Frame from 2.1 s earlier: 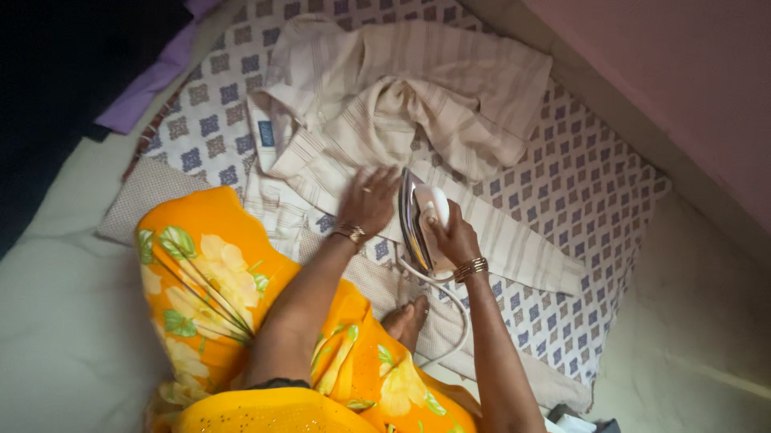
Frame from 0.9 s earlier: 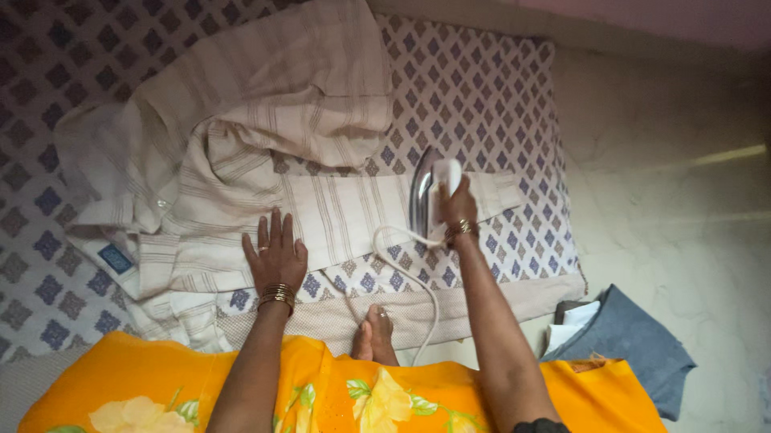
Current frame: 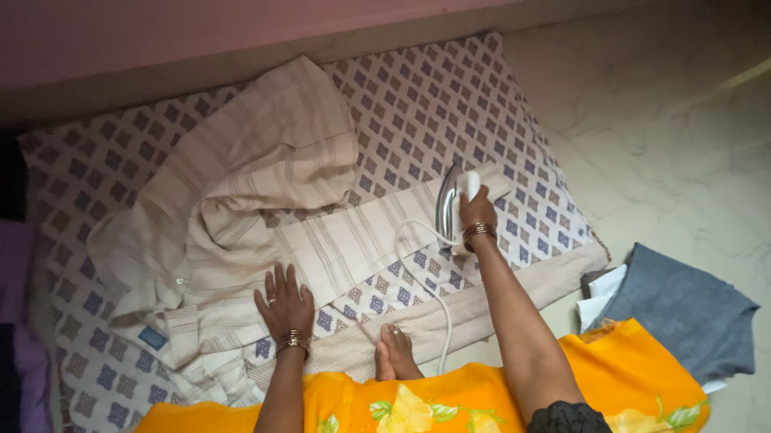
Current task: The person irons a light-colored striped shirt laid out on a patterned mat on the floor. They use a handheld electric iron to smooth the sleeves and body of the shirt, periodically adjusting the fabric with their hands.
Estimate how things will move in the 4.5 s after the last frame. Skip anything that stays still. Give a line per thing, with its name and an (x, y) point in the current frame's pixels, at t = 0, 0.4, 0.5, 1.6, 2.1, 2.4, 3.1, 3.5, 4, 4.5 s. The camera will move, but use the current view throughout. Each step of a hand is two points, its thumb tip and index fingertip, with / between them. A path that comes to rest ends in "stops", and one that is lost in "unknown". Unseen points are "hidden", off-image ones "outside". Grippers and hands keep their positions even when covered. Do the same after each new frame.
white electric iron: (459, 203) (484, 180) (499, 178) (509, 164) (479, 214) (471, 202) (439, 226) (432, 201) (411, 224) (393, 232)
right hand: (464, 193)/(483, 188) (489, 168)/(511, 166) (506, 164)/(527, 162) (517, 158)/(526, 142) (485, 208)/(490, 193) (481, 197)/(487, 183) (447, 224)/(450, 207) (437, 193)/(442, 173) (418, 222)/(421, 202) (399, 226)/(404, 202)

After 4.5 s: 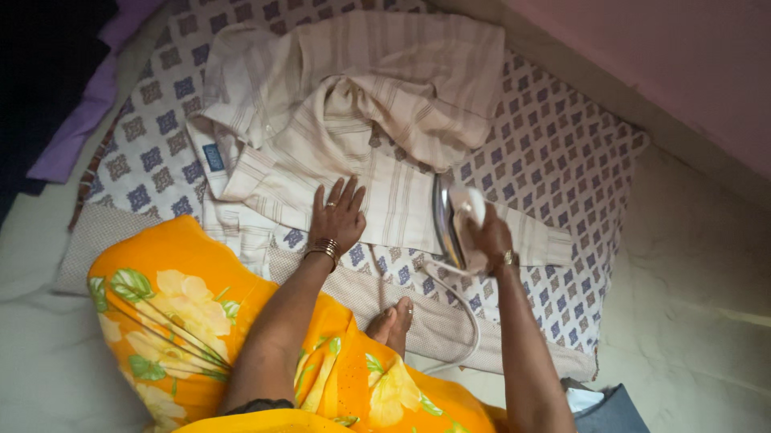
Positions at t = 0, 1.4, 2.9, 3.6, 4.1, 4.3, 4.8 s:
white electric iron: (458, 221) (411, 185) (426, 237) (479, 210) (522, 237) (538, 229) (550, 250)
left hand: (360, 214)/(362, 188) (312, 191)/(302, 164) (306, 183)/(301, 164) (390, 211)/(393, 183) stops
right hand: (469, 220)/(484, 205) (420, 187)/(430, 166) (437, 238)/(445, 221) (488, 205)/(503, 204) (532, 234)/(546, 237) (547, 227)/(564, 230) (560, 249)/(576, 253)

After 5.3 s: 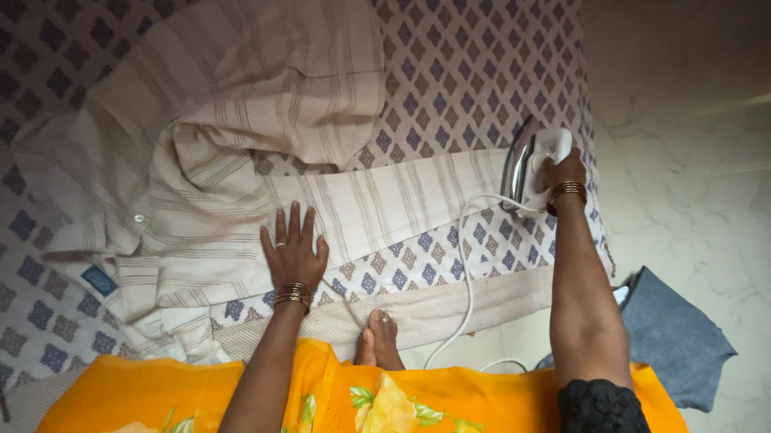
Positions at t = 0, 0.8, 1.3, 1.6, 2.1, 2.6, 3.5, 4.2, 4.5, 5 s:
white electric iron: (536, 166) (502, 242) (489, 244) (488, 246) (507, 226) (518, 258) (537, 275) stops
cream striped shirt: (235, 156) (235, 156) (235, 156) (235, 156) (235, 156) (235, 156) (238, 147) (246, 157) (253, 159) (358, 217)
left hand: (319, 239)/(309, 209) (309, 249)/(298, 219) (304, 250)/(294, 220) (301, 253)/(294, 221) (299, 256)/(292, 222) (301, 256)/(295, 224) (281, 254)/(282, 245) (115, 280)/(110, 287) (102, 279)/(91, 274) (361, 320)/(363, 314)
right hand: (545, 161)/(567, 157) (505, 230)/(526, 225) (490, 229)/(512, 222) (483, 230)/(504, 223) (502, 215)/(511, 217) (501, 244)/(516, 242) (364, 261)/(358, 250) (358, 264)/(357, 255) (361, 260)/(360, 253) (419, 192)/(417, 182)

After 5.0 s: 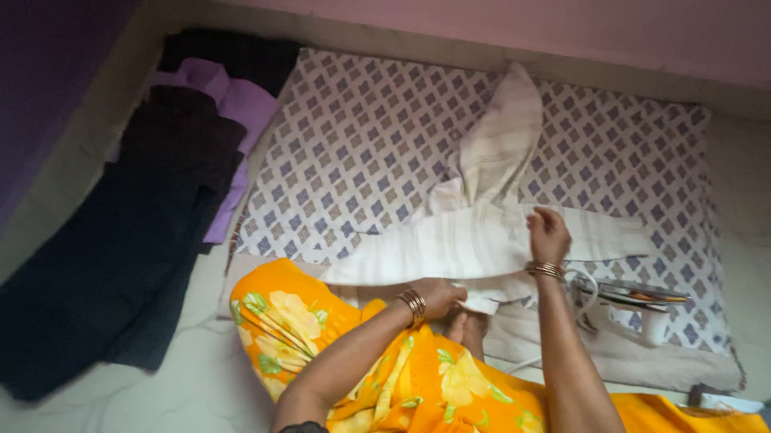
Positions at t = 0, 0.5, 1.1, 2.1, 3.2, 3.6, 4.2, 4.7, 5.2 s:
cream striped shirt: (476, 229) (485, 227) (474, 200) (465, 188) (428, 194) (429, 197) (422, 195) (421, 204) (423, 203)
left hand: (457, 306)/(460, 304) (454, 304)/(456, 300) (338, 226)/(338, 218) (429, 239)/(439, 234) (328, 204)/(333, 205) (342, 226)/(337, 222) (353, 242)/(350, 245) (352, 241)/(340, 239) (377, 244)/(380, 254)
right hand: (532, 216)/(532, 209) (393, 253)/(398, 249) (656, 179)/(650, 163) outside (639, 193)/(632, 181) (635, 218)/(634, 214) (674, 223)/(675, 216) (536, 244)/(539, 236) (531, 264)/(533, 258)

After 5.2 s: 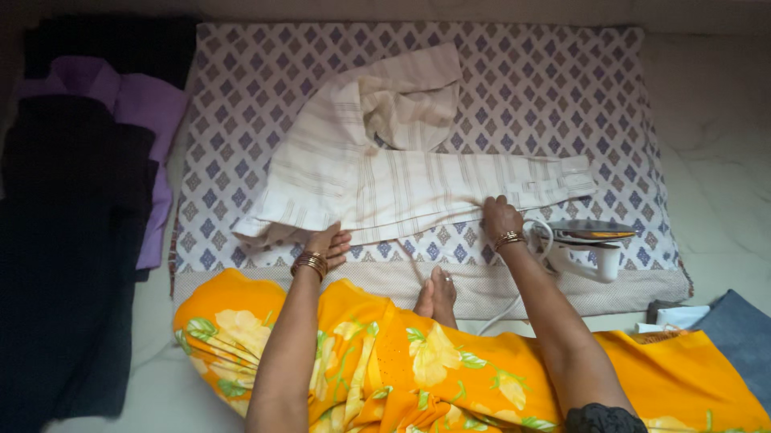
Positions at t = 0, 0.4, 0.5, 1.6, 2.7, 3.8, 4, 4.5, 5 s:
white electric iron: (594, 247) (594, 247) (594, 247) (594, 247) (594, 247) (594, 247) (594, 247) (594, 247) (542, 232)
cream striped shirt: (373, 172) (373, 173) (373, 174) (369, 169) (368, 171) (364, 152) stops
left hand: (333, 222)/(340, 231) (333, 223)/(340, 231) (332, 223)/(339, 231) (333, 224)/(337, 230) (318, 226)/(314, 237) (363, 209)/(350, 184) (366, 210)/(354, 184) (360, 198)/(353, 180) (361, 207)/(348, 179)
right hand: (490, 215)/(491, 209) (485, 215)/(486, 214) (486, 215)/(487, 216) (503, 200)/(504, 196) (504, 213)/(509, 203) (453, 207)/(459, 180) (513, 192)/(507, 173) (606, 286)/(610, 255) (555, 214)/(557, 214)

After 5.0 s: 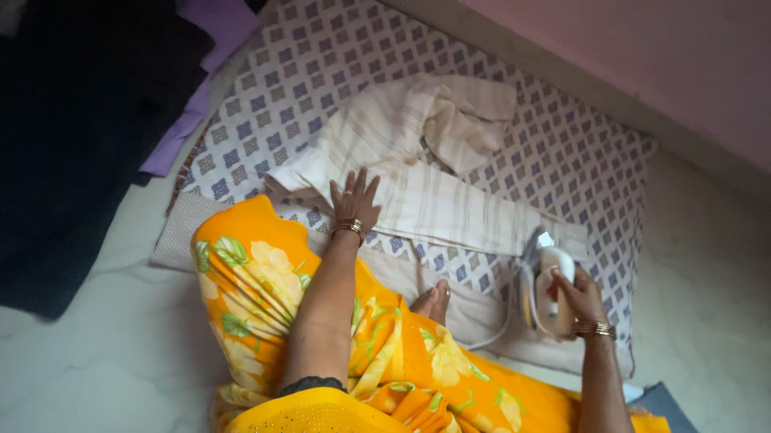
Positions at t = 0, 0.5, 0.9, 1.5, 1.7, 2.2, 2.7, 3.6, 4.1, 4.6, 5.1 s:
white electric iron: (546, 283) (429, 216) (409, 196) (402, 206) (391, 215) (410, 195) (438, 201) (496, 203) (521, 208) (534, 218) (557, 226)
left hand: (380, 206)/(377, 175) (379, 205)/(375, 177) (369, 201)/(371, 180) (356, 198)/(363, 180) (362, 197)/(363, 179) (373, 195)/(375, 177) (384, 200)/(385, 177) (406, 213)/(410, 191) stops
right hand: (555, 271)/(553, 272) (444, 198)/(444, 208) (422, 172)/(424, 184) (412, 216)/(429, 193) (398, 226)/(414, 202) (417, 200)/(434, 183) (447, 205)/(463, 189) (490, 213)/(507, 200) (509, 216)/(526, 205) (520, 222)/(540, 217) (543, 229)/(564, 229)

